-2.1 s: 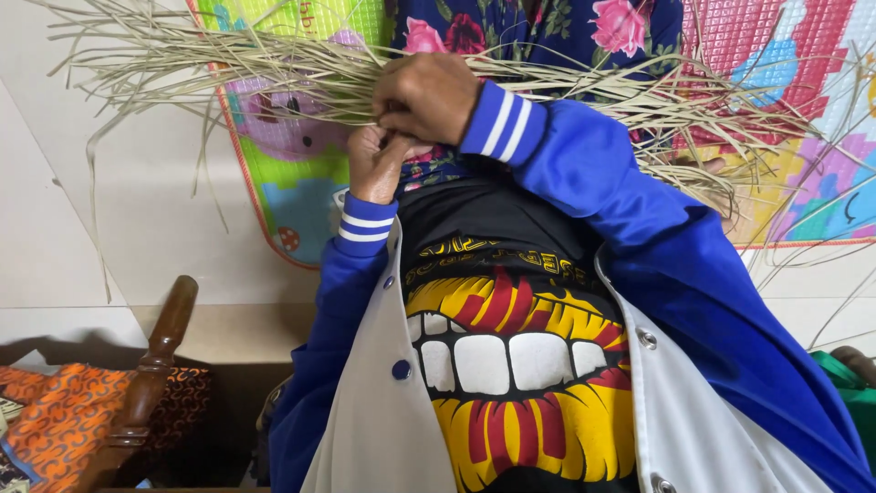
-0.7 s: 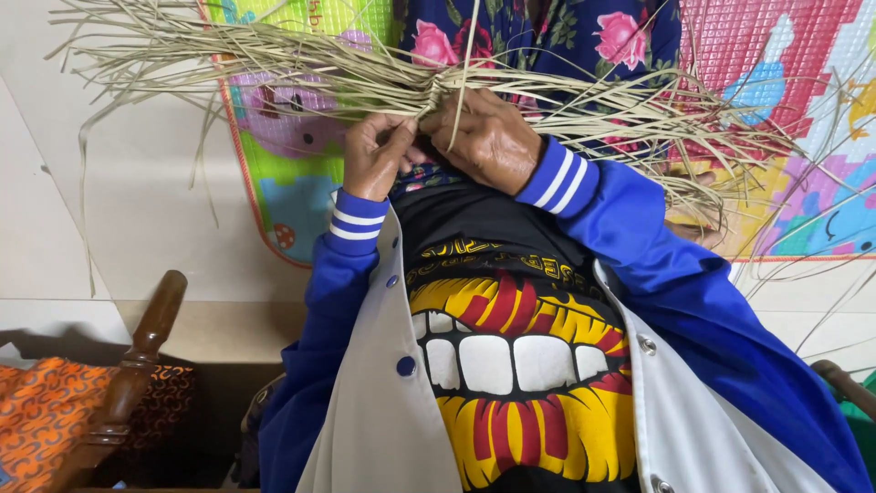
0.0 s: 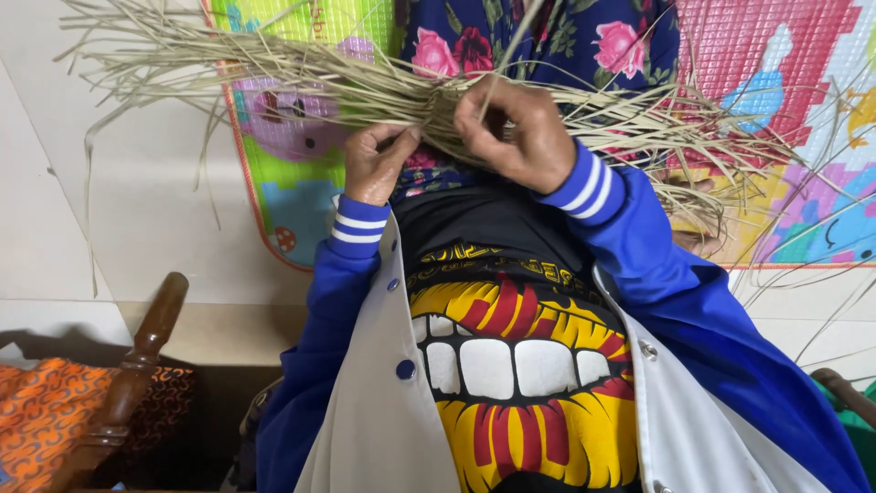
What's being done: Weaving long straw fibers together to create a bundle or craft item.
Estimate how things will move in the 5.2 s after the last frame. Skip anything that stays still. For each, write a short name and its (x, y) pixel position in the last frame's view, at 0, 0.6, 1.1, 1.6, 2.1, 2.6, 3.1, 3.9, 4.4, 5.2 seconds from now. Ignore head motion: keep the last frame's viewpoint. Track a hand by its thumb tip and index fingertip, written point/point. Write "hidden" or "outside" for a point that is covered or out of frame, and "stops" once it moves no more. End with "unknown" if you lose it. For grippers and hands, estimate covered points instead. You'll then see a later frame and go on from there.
right hand: (459, 132)/(463, 130) (435, 129)/(442, 126) (427, 123)/(430, 120) (410, 161)/(413, 155) (377, 133)/(380, 118) (377, 125)/(363, 125) (381, 126)/(346, 112) (415, 122)/(401, 99) (415, 120)/(416, 110) (433, 133)/(442, 142)

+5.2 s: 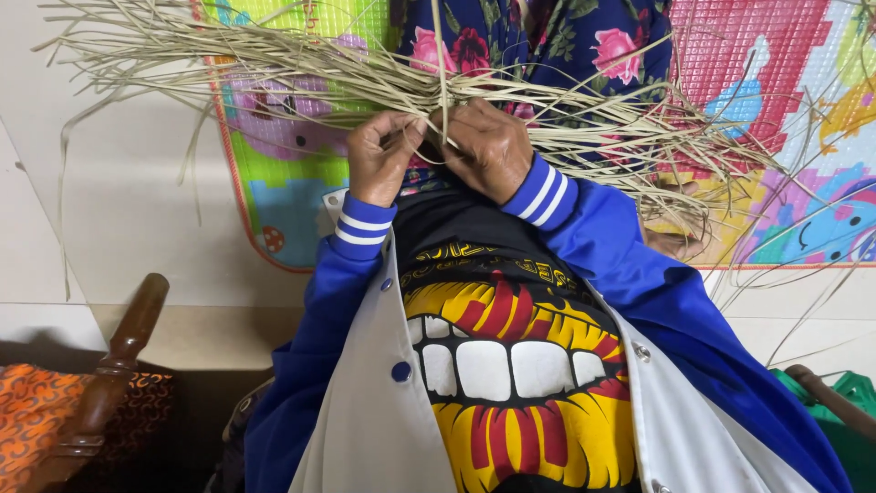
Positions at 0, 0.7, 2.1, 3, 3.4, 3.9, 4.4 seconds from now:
right hand: (435, 133)/(443, 143) (443, 129)/(446, 112) (447, 138)/(447, 139) (441, 132)/(449, 138) (438, 139)/(444, 141) (438, 147)/(441, 142) (426, 133)/(431, 136)

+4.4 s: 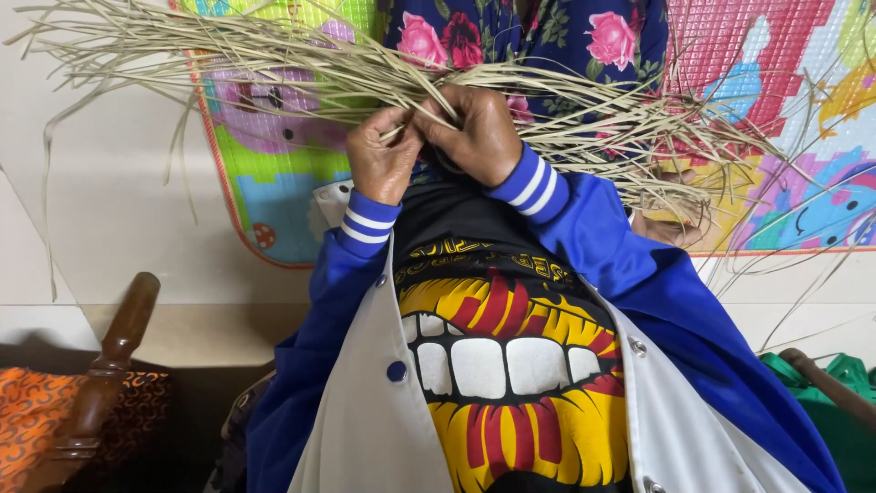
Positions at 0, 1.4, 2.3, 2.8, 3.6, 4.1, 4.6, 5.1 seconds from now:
right hand: (419, 123)/(425, 127) (407, 98)/(411, 89) (462, 130)/(465, 117) (458, 126)/(451, 100) (448, 120)/(439, 97) (444, 122)/(438, 98) (448, 119)/(450, 96) (443, 120)/(437, 102)

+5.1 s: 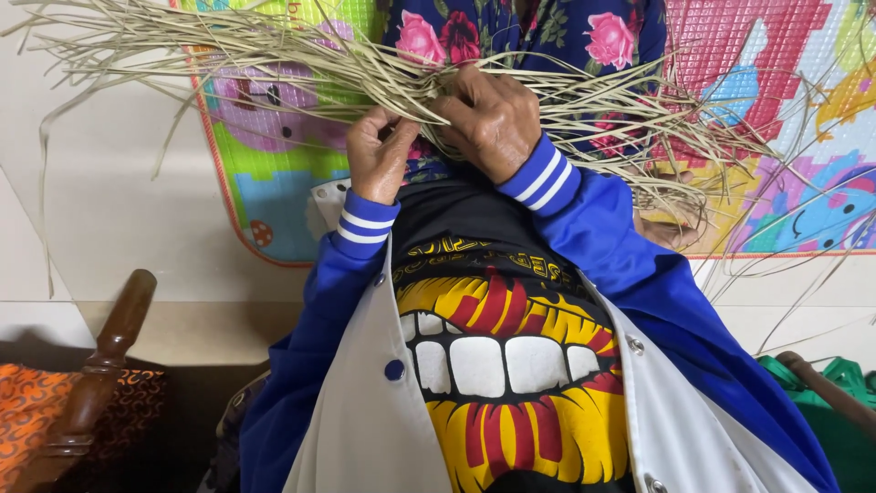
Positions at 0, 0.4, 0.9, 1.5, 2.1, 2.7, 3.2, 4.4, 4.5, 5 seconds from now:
left hand: (414, 119)/(417, 116) (417, 118)/(418, 111) (416, 115)/(417, 125) (419, 120)/(419, 128) (422, 121)/(421, 130) (426, 114)/(425, 126) (426, 126)/(421, 131) (422, 124)/(418, 120) (421, 126)/(420, 118) (423, 121)/(419, 137)
right hand: (444, 120)/(438, 102) (430, 117)/(434, 111) (457, 130)/(456, 112) (444, 124)/(451, 120) (443, 124)/(448, 123) (442, 138)/(461, 139) (431, 130)/(450, 127) (431, 115)/(426, 101) (431, 124)/(428, 106) (439, 127)/(439, 129)

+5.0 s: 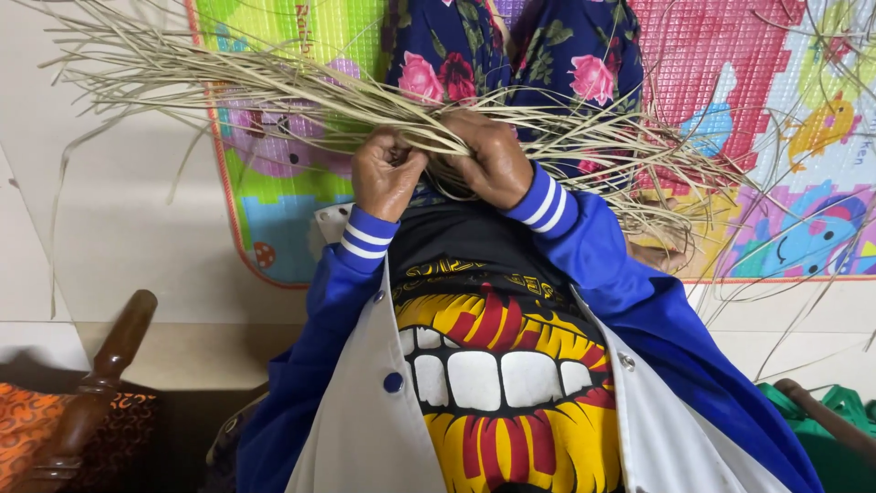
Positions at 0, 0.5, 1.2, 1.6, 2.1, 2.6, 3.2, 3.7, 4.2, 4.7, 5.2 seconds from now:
left hand: (418, 143)/(414, 157) (420, 140)/(420, 150) (427, 143)/(419, 160) (432, 139)/(427, 144) (429, 146)/(422, 138) (412, 147)/(406, 155) (408, 145)/(403, 159) (157, 94)/(163, 89) (396, 174)/(390, 156) (411, 138)/(404, 147) (398, 142)/(396, 155)
right hand: (433, 148)/(433, 150) (434, 161)/(435, 159) (444, 159)/(452, 153) (432, 148)/(449, 145) (429, 142)/(420, 131) unknown

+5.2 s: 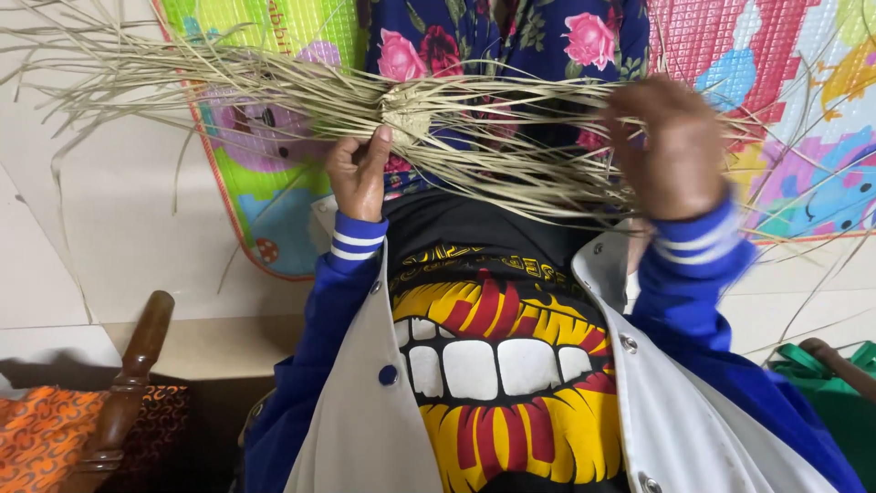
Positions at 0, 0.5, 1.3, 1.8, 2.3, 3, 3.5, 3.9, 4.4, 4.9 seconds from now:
left hand: (385, 135)/(385, 149) (387, 127)/(383, 139) (356, 136)/(375, 134) (404, 137)/(393, 125) (372, 139)/(359, 137) (385, 155)/(386, 157) (382, 160)/(384, 158) (380, 159)/(379, 155) stops
right hand: (613, 118)/(609, 115) (407, 141)/(396, 127) (325, 226)/(339, 218) (389, 127)/(389, 111) (411, 131)/(390, 117) (424, 113)/(406, 89) (383, 144)/(385, 131) (385, 137)/(391, 135) (358, 132)/(368, 127) (355, 134)/(353, 126)

